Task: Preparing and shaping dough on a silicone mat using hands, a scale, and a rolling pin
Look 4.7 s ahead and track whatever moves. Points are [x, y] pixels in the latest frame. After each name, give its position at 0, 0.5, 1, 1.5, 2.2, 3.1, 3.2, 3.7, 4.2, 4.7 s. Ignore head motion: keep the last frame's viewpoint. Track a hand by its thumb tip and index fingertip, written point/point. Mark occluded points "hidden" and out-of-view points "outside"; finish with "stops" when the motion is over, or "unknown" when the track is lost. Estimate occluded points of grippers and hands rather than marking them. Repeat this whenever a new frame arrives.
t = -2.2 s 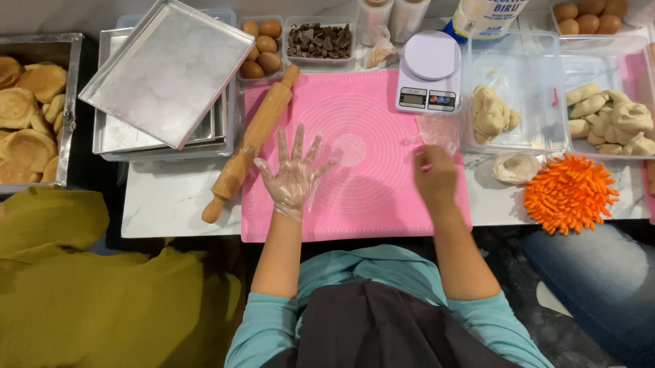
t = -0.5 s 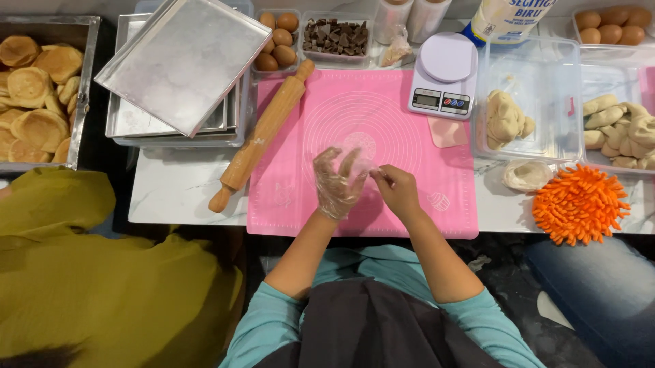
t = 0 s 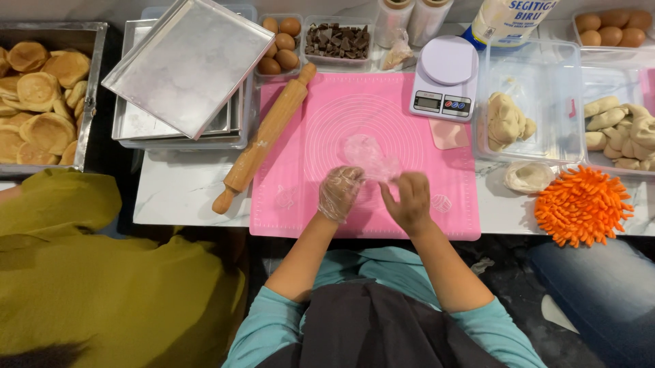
left hand: [362, 179]/[362, 176] [378, 179]/[375, 186] [384, 185]/[380, 182] [372, 179]/[367, 177] [403, 197]/[397, 197] [406, 202]/[400, 185] [399, 195]/[393, 185] [389, 213]/[386, 198] [331, 163]/[313, 131] [319, 152]/[296, 137]
right hand: [382, 183]/[391, 178] [363, 177]/[355, 166] [357, 167]/[367, 144] [409, 145]/[385, 125] [428, 147]/[387, 121] [385, 163]/[376, 136] [352, 168]/[347, 146] [407, 144]/[425, 123] [418, 146]/[429, 123] [423, 145]/[436, 125]

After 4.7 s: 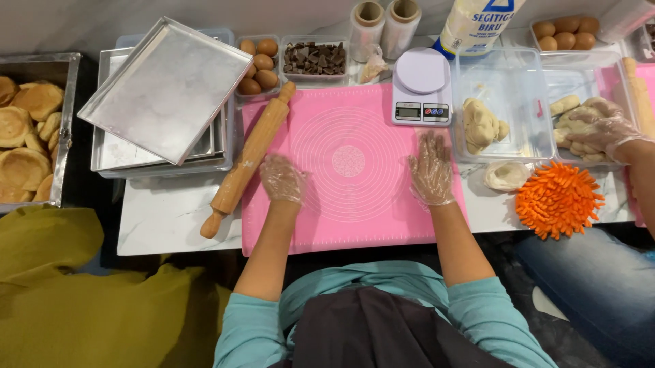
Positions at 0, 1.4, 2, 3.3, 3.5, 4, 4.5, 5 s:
piece of pale dough: [480, 123] [480, 123] [477, 117] [484, 107] [481, 106] [500, 103] [507, 110] [496, 103]
left hand: [306, 170]/[281, 157] [324, 166]/[308, 141] stops
right hand: [406, 156]/[417, 135] [515, 78]/[521, 54] [465, 135]/[464, 105] [471, 109]/[491, 91] [466, 119]/[488, 92] [487, 101]/[506, 94] [497, 91]/[505, 97] [469, 122]/[496, 91]

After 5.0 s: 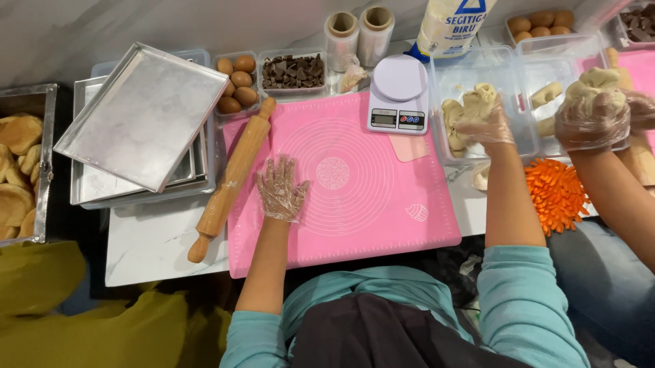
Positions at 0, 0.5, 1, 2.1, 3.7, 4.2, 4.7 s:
piece of pale dough: [478, 104] [462, 106] [466, 108] [454, 110] [527, 84] [513, 68] [578, 36]
right hand: [453, 124]/[478, 92] [451, 124]/[461, 107] [473, 131]/[471, 107] [452, 126]/[462, 118] [513, 92]/[501, 76] [481, 85]/[545, 48] [532, 37]/[576, 27]

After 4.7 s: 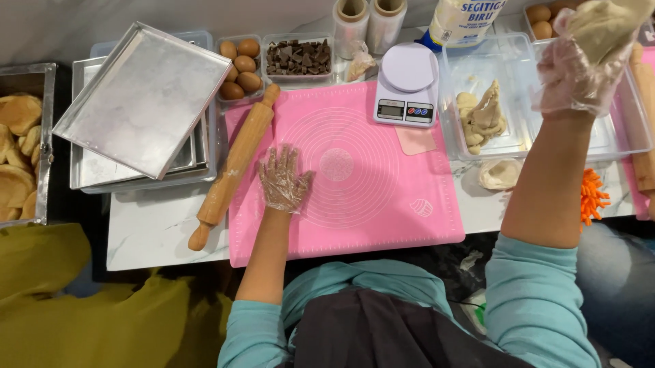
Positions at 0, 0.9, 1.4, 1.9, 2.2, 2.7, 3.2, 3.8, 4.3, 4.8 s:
piece of pale dough: [602, 31] [350, 190] [342, 187] [339, 180] [345, 176] [347, 189] [350, 182] [338, 175] [342, 200] [330, 196]
left hand: [312, 172]/[295, 148] [336, 181]/[332, 174] [297, 168]/[299, 163] [309, 176]/[311, 169] [321, 177]/[323, 163] [307, 169]/[312, 161] [327, 172]/[331, 162] [334, 186]/[325, 160] [327, 175]/[344, 184] [303, 170]/[324, 183]
right hand: [551, 30]/[599, 21] [363, 217]/[373, 150] [335, 192]/[335, 181] [332, 184]/[361, 147] [367, 166]/[389, 138] [330, 211]/[345, 158] [331, 195]/[336, 171] [361, 172]/[387, 144] [356, 171]/[348, 176] [362, 187]/[367, 166]

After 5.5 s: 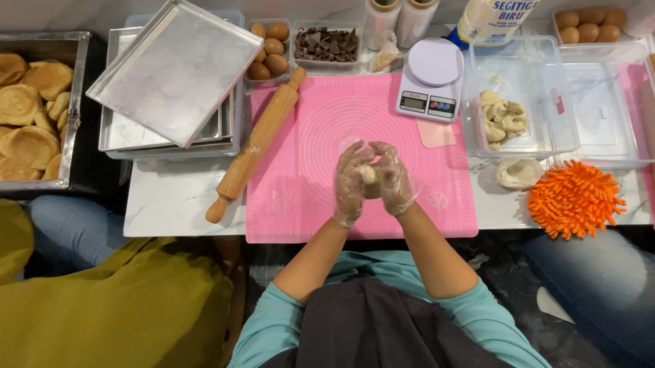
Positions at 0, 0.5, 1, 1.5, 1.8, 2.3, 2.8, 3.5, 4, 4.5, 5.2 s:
piece of pale dough: [369, 178] [373, 188] [371, 211] [372, 215] [372, 220] [376, 219] [356, 173] [371, 179] [384, 176] [361, 178] [364, 171]
left hand: [362, 171]/[375, 154] [345, 158]/[364, 166] [387, 182]/[385, 174] [386, 190]/[381, 197] [388, 192]/[385, 198] [392, 191]/[390, 192] [328, 154]/[339, 156] [325, 168]/[351, 140] [287, 170]/[289, 126] [330, 161]/[315, 139] [260, 166]/[249, 159]
right hand: [369, 170]/[369, 147] [436, 151]/[428, 134] [440, 167]/[429, 132] [435, 154]/[415, 125] [456, 150]/[423, 113] [461, 155]/[422, 111] [401, 160]/[399, 149] [350, 189]/[368, 155] [375, 150]/[373, 161] [354, 174]/[355, 154] [389, 131]/[381, 102]

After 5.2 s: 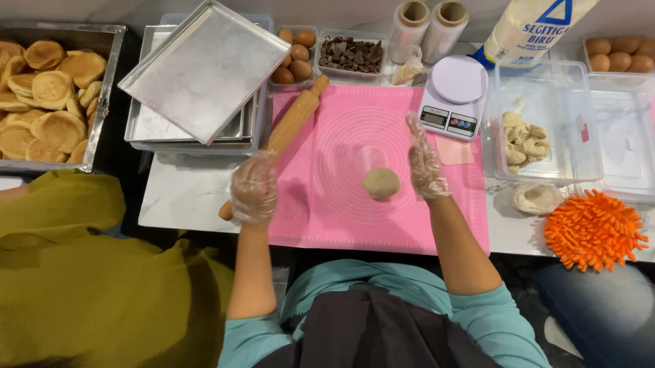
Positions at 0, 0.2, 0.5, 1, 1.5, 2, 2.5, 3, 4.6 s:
wooden rolling pin: [276, 146] [278, 145] [280, 142] [280, 141] [306, 160] [374, 163] [371, 179] [372, 174] [374, 165]
left hand: [278, 169]/[267, 161] [265, 185]/[240, 171] [276, 178]/[245, 169] [270, 179]/[252, 173] [268, 187]/[250, 179] [336, 178]/[323, 162] [337, 182]/[319, 175] [336, 160]/[320, 162] [350, 153]/[330, 159]
right hand: [410, 146]/[403, 116] [363, 153]/[373, 115] [342, 166]/[349, 132] [368, 146]/[379, 114] [431, 129]/[443, 100] [425, 153]/[434, 165] [423, 178]/[434, 182] [423, 171]/[437, 180] [417, 156]/[424, 153]

